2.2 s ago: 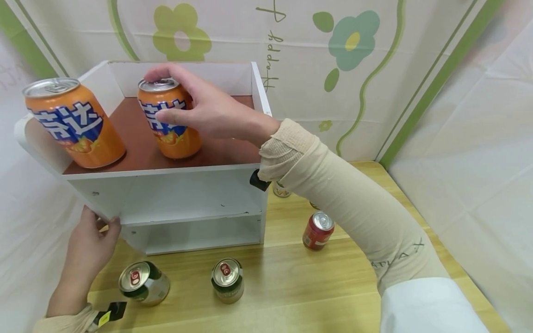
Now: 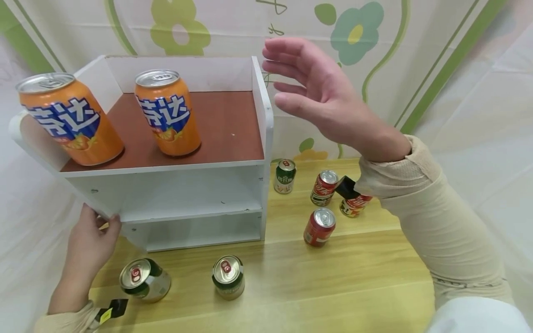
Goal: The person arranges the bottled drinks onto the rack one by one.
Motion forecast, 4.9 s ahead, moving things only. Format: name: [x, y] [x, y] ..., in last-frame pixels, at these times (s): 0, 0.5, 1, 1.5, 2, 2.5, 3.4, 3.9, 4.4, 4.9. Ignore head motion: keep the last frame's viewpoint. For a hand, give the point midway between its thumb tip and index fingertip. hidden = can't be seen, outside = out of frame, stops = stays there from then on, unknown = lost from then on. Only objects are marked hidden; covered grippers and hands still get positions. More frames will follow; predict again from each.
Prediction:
right hand: [272, 71] [310, 108] [322, 140] [326, 171] [326, 198] [327, 206] [321, 224] [320, 228] [319, 230] [317, 233]

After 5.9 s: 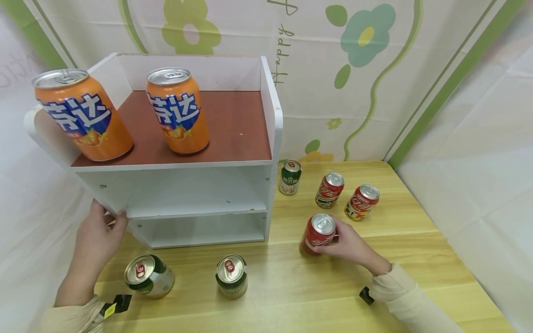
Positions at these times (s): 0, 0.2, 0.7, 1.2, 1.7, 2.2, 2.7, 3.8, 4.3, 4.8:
red Coca-Cola can: [318, 235] [315, 234] [314, 232] [309, 228] [296, 228] [273, 223] [246, 210] [195, 196] [178, 194] [161, 194]
right hand: [316, 235] [313, 236] [312, 233] [306, 228] [291, 229] [266, 224] [240, 214] [186, 190] [167, 183] [152, 183]

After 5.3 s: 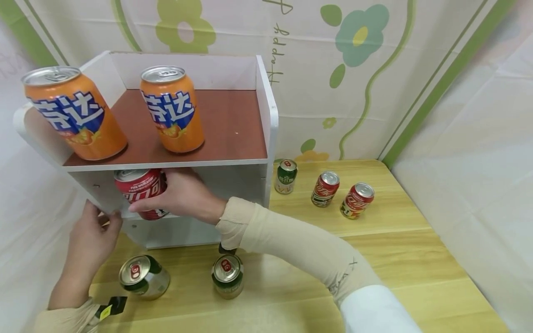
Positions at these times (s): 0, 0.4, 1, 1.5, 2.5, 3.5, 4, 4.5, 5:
red Coca-Cola can: [143, 193] [146, 192] [136, 192] [136, 191] [124, 192] stops
right hand: [130, 183] [135, 180] [125, 181] [134, 188] [122, 184] [137, 203] [158, 209] [170, 212] [190, 215]

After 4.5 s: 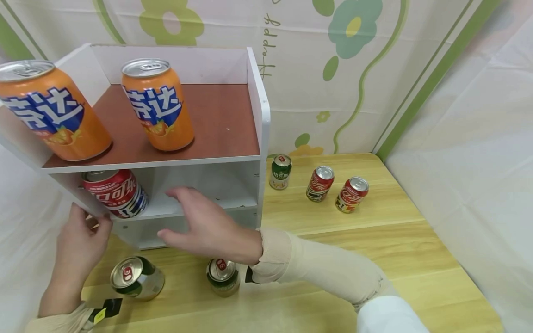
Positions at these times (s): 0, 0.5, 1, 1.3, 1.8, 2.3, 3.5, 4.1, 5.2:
left hand: [95, 205] [96, 205] [96, 205] [96, 205] [95, 204] [96, 205] [95, 204] [97, 207] [100, 215]
right hand: [160, 212] [181, 216] [215, 220] [230, 221] [260, 213] [298, 206] [370, 176] [371, 175] [354, 190]

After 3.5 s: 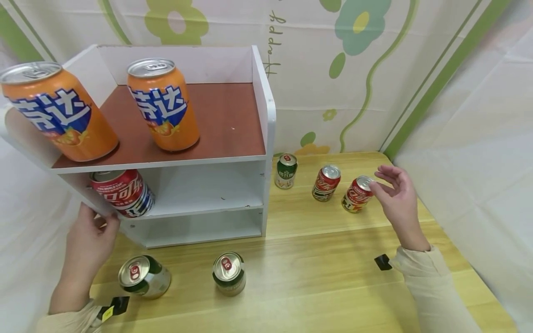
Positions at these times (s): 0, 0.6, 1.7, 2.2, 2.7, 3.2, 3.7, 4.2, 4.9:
left hand: [103, 204] [105, 206] [108, 214] stops
right hand: [378, 175] [379, 175] [361, 189] [360, 190] [360, 189] [359, 186] [361, 183] [359, 182] [356, 185]

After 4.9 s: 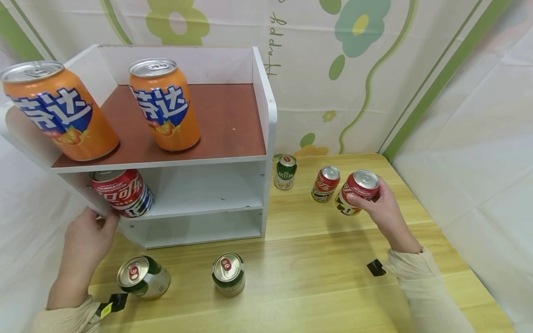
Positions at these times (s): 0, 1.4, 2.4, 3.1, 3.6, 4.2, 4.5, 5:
red Coca-Cola can with yellow artwork: [356, 193] [342, 207] [323, 215] [305, 219] [292, 223] [271, 224] [259, 221] [243, 215]
right hand: [356, 186] [339, 203] [320, 210] [301, 215] [286, 218] [263, 220] [251, 219] [235, 210]

